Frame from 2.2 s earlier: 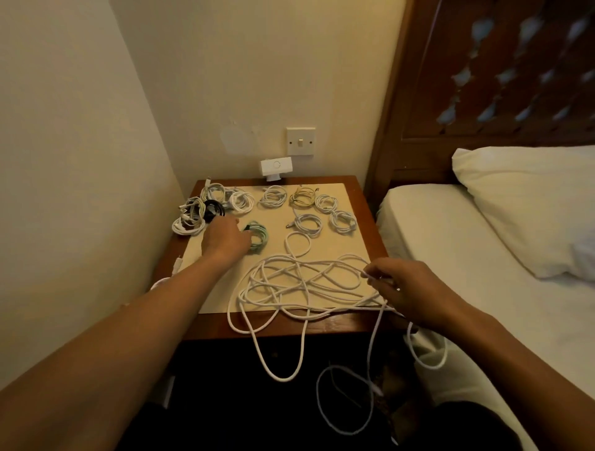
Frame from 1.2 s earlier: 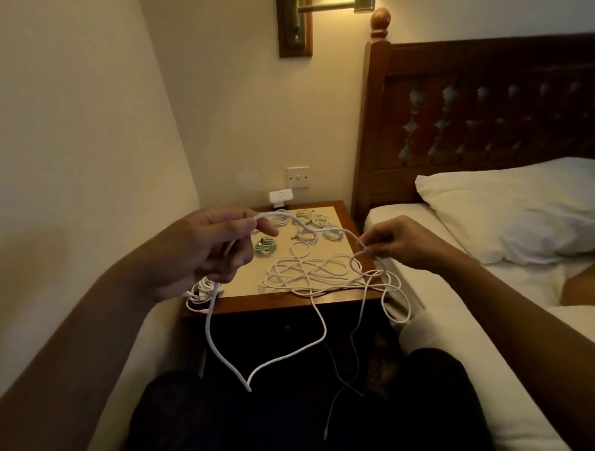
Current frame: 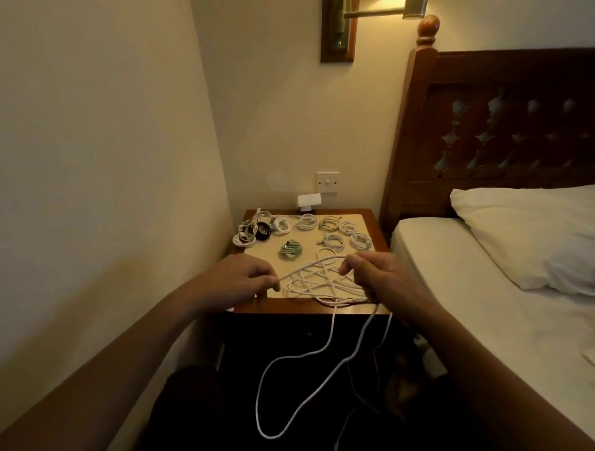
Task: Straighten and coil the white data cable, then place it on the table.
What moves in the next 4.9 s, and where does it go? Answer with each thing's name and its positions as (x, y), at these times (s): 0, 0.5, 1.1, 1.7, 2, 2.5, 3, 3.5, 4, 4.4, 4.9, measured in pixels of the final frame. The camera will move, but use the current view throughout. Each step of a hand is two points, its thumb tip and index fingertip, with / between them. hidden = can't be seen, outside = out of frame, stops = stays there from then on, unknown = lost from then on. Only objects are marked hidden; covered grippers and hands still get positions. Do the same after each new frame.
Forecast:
long white data cable: (321, 281) (328, 281) (324, 290) (338, 286) (332, 286) (332, 287) (333, 277) (339, 287) (318, 286) (330, 286) (333, 288)
left hand: (276, 276)/(280, 289) (195, 236)/(193, 244) (243, 269)/(245, 272) (251, 275)/(255, 283) (252, 208)/(263, 198) (281, 257)/(312, 269) (295, 237)/(306, 229) (240, 256)/(235, 277) (300, 244)/(295, 272) (248, 206)/(271, 205) (279, 261)/(307, 278)
right hand: (348, 255)/(339, 276) (379, 285)/(384, 304) (337, 263)/(343, 286) (376, 235)/(371, 242) (301, 339)/(300, 354) (327, 223)/(323, 237) (288, 305)/(288, 320) (382, 242)/(388, 260) (333, 299)/(323, 266) (302, 326)/(300, 332) (324, 237)/(321, 247)

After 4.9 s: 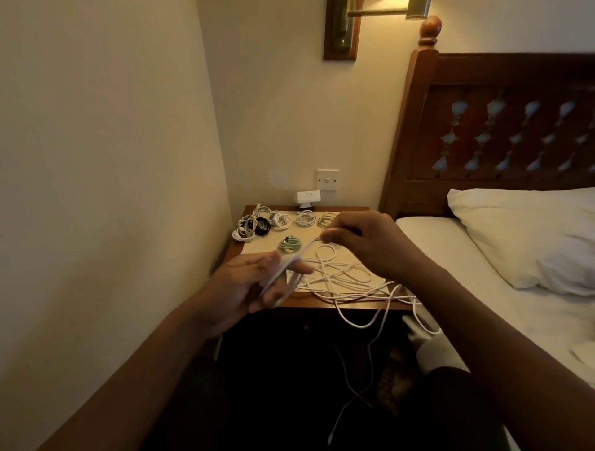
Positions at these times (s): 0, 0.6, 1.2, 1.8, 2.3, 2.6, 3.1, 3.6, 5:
long white data cable: (333, 279) (310, 285) (337, 292) (320, 295) (323, 287) (297, 222) (302, 293) (295, 253) (309, 229)
left hand: (281, 251)/(308, 269) (298, 255)/(301, 280) (205, 182)/(214, 199) (257, 169)/(260, 189) (255, 194)/(262, 209) (271, 180)/(280, 195) (302, 253)/(316, 265) (271, 209)/(287, 230) (312, 201)/(307, 233)
right hand: (325, 230)/(322, 239) (308, 271)/(310, 279) (393, 239)/(391, 254) (341, 236)/(322, 264) (342, 318)/(340, 297) (317, 255)/(304, 259) (297, 270)/(298, 275) (339, 265)/(335, 281) (327, 237)/(317, 246)

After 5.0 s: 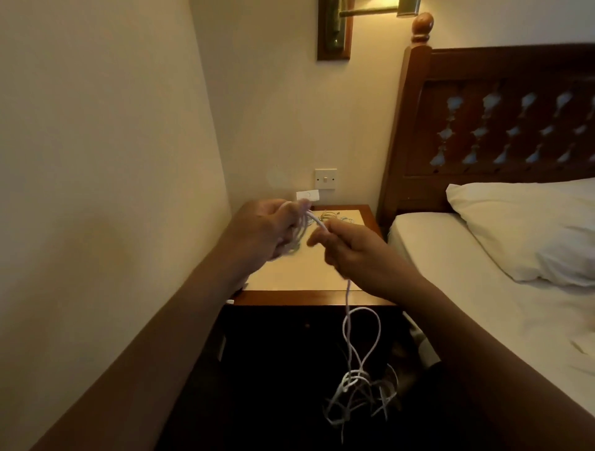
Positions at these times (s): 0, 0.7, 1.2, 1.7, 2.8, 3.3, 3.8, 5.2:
long white data cable: (302, 228) (286, 292) (293, 332) (291, 289) (286, 252) (287, 266) (283, 275) (286, 213)
left hand: (304, 201)/(300, 232) (281, 254)/(278, 279) (291, 294)/(290, 325) (301, 273)/(304, 281) (293, 252)/(296, 258) (280, 246)/(295, 253) (293, 253)/(299, 275) (269, 187)/(289, 194)
right hand: (320, 235)/(311, 245) (331, 333)/(324, 303) (322, 277)/(319, 286) (279, 357)/(280, 367) (299, 286)/(298, 308) (330, 252)/(327, 269) (297, 274)/(304, 277) (322, 278)/(316, 293)

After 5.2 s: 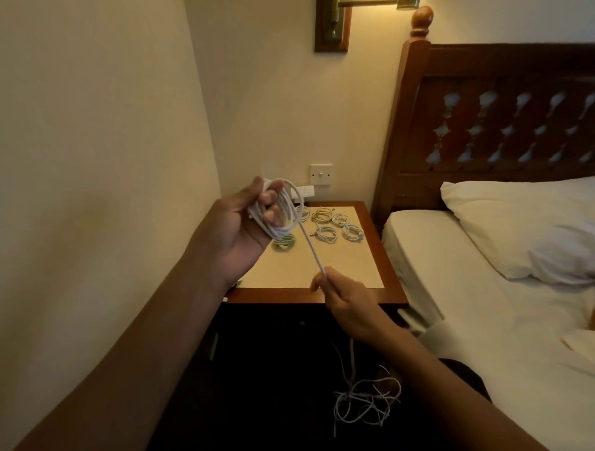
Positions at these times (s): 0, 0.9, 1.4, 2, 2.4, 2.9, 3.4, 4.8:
long white data cable: (283, 208) (281, 250) (284, 294) (225, 218) (260, 226) (273, 187) (281, 292) (217, 284)
left hand: (266, 181)/(287, 189) (262, 222)/(290, 231) (303, 263)/(292, 295) (195, 180)/(209, 200) (242, 192)/(245, 211) (249, 156)/(273, 167) (287, 256)/(293, 303) (210, 258)/(214, 272)
right hand: (319, 275)/(312, 291) (313, 290)/(306, 305) (307, 282)/(305, 282) (346, 319)/(350, 328) (339, 334)/(330, 328) (300, 285)/(291, 298) (302, 244)/(305, 252) (392, 270)/(382, 279)

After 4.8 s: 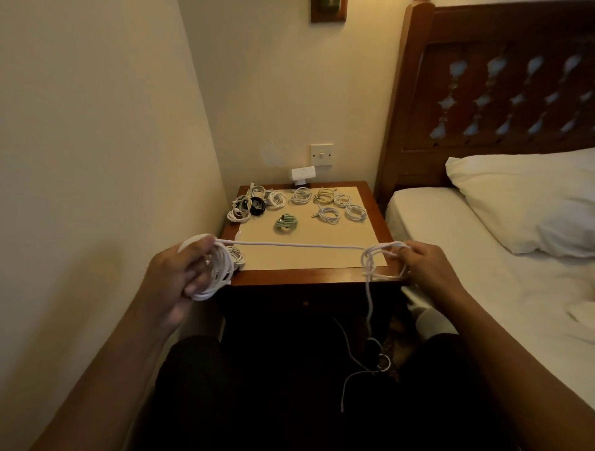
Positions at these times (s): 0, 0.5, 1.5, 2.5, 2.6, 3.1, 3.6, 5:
long white data cable: (219, 266) (226, 262) (257, 225) (278, 220) (287, 235) (275, 237) (282, 249) (285, 257)
left hand: (211, 239)/(215, 253) (215, 231)/(218, 249) (256, 194)/(253, 215) (295, 222)/(295, 225) (296, 232)/(301, 249) (263, 203)/(282, 229) (294, 229)/(289, 254) (288, 224)/(287, 246)
right hand: (396, 247)/(385, 257) (387, 290)/(375, 290) (310, 316)/(301, 289) (264, 298)/(273, 305) (280, 269)/(288, 282) (323, 246)/(314, 258) (293, 248)/(292, 256) (302, 262)/(296, 265)

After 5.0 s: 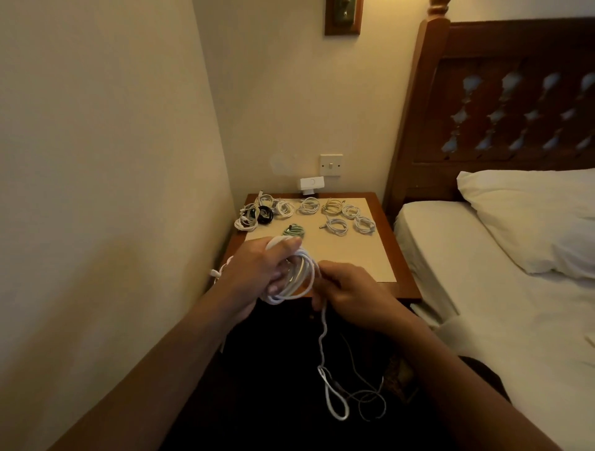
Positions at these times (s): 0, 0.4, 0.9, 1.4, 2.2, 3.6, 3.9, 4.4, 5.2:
long white data cable: (293, 272) (289, 262) (292, 288) (287, 247) (267, 272) (298, 254) (291, 274) (292, 217) (224, 246)
left hand: (298, 239)/(296, 261) (291, 239)/(288, 251) (301, 258)/(301, 291) (279, 217)/(292, 231) (286, 256)/(275, 275) (305, 244)/(307, 266) (297, 247)/(294, 279) (310, 206)/(308, 223) (215, 212)/(224, 232)
right hand: (310, 278)/(304, 281) (314, 288)/(309, 301) (300, 278)/(305, 279) (311, 290)/(301, 303) (367, 249)/(351, 261) (298, 273)/(301, 278) (343, 218)/(335, 223) (278, 302)/(286, 317) (379, 245)/(380, 266)

